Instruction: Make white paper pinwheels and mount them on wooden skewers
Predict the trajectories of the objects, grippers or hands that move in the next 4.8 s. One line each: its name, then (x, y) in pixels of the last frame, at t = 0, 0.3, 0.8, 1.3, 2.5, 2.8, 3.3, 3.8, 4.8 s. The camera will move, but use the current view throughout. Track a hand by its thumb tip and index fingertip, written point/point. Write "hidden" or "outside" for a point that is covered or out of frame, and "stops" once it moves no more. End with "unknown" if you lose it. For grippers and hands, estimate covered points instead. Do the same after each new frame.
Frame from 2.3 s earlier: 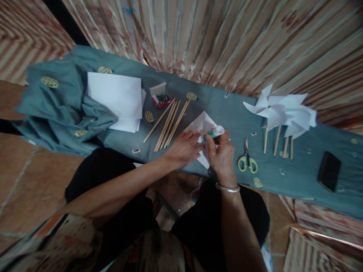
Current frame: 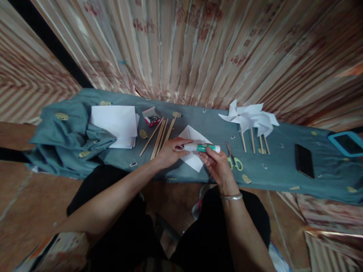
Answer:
green and white glue stick: (205, 148) (205, 149) (197, 151) (163, 140) (146, 137) stops
whitish glue stick cap: (189, 147) (191, 149) (185, 152) (151, 146) (139, 145) stops
left hand: (188, 153)/(194, 142) (189, 154)/(194, 144) (187, 155)/(191, 147) (157, 145)/(158, 138) (189, 165)/(190, 161) (190, 160)/(190, 161) (188, 155)/(190, 153) (187, 156)/(190, 156) (190, 160)/(196, 161)
right hand: (206, 147)/(206, 146) (206, 148)/(205, 147) (199, 150)/(198, 150) (192, 151)/(191, 145) (207, 163)/(199, 153) (205, 161)/(199, 153) (200, 162)/(200, 147) (200, 162)/(194, 149) (198, 155)/(199, 145)

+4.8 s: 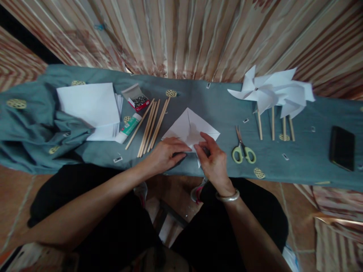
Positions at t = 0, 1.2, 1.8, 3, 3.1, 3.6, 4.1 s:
white paper square for a pinwheel: (191, 134) (191, 132) (190, 132) (197, 143) (196, 144) (195, 141) (195, 140)
left hand: (186, 154)/(193, 154) (184, 150)/(190, 149) (184, 151)/(188, 150) (193, 169)/(193, 160) (194, 166)/(193, 160) (192, 162)/(191, 161) (193, 164)/(199, 159)
right hand: (196, 146)/(199, 133) (199, 149)/(189, 138) (194, 148)/(186, 138) (215, 153)/(218, 145) (216, 152)/(218, 145) (206, 152)/(202, 150) (201, 149)/(200, 149)

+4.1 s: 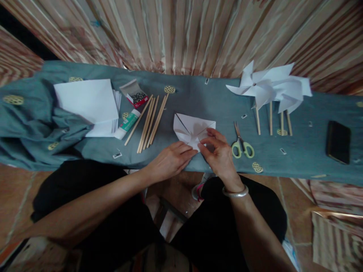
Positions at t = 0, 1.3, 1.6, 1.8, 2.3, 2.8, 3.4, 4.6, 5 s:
left hand: (192, 159)/(198, 154) (191, 158)/(196, 156) (192, 158)/(196, 157) (192, 160)/(194, 158) (191, 159)/(193, 156) (180, 147)/(187, 147) (193, 164)/(193, 155) (190, 159)/(193, 155) (189, 159)/(193, 156)
right hand: (200, 145)/(199, 144) (198, 145)/(193, 138) (198, 148)/(189, 139) (197, 152)/(189, 139) (213, 139)/(212, 121) (215, 130)/(215, 121) (212, 148)/(214, 138) (196, 146)/(196, 144) (196, 146)/(194, 143)

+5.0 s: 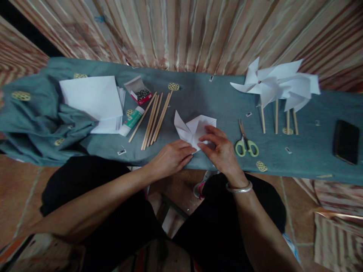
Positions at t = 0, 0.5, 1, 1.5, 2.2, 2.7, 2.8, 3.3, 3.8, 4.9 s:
white paper square for a pinwheel: (194, 135) (193, 135) (193, 135) (193, 133) (195, 133) (200, 134) (200, 134) (199, 135) (201, 139) (197, 136)
left hand: (193, 156)/(197, 154) (193, 156)/(197, 154) (193, 155)/(195, 156) (193, 158)/(190, 158) (192, 157)/(192, 156) (188, 152)/(190, 150) (187, 149)/(189, 148) (181, 139)/(186, 138) (191, 146)/(196, 139) (195, 157)/(196, 153)
right hand: (199, 143)/(198, 141) (198, 144)/(194, 138) (199, 148)/(190, 139) (194, 145)/(187, 141) (212, 140)/(203, 127) (219, 125)/(219, 115) (221, 125)/(221, 118) (222, 136)/(222, 132) (217, 147)/(219, 140) (207, 142)/(205, 142)

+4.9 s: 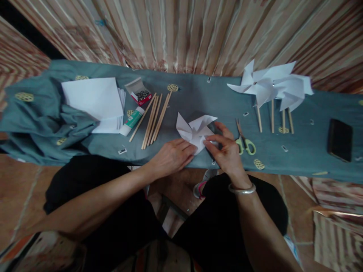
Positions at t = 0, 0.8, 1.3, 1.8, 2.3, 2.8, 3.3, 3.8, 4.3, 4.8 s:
left hand: (194, 155)/(194, 151) (194, 155)/(199, 151) (194, 155)/(198, 150) (194, 155)/(198, 151) (194, 154)/(197, 151) (195, 153)/(197, 151) (181, 130)/(185, 131) (181, 145)/(191, 141) (183, 144)/(194, 139) (186, 143)/(197, 140)
right hand: (205, 141)/(203, 140) (204, 140)/(201, 140) (205, 145)/(196, 139) (205, 146)/(195, 139) (202, 145)/(194, 138) (199, 147)/(192, 138) (199, 146)/(193, 138) (199, 147)/(192, 137) (198, 147)/(190, 135) (206, 149)/(193, 135)

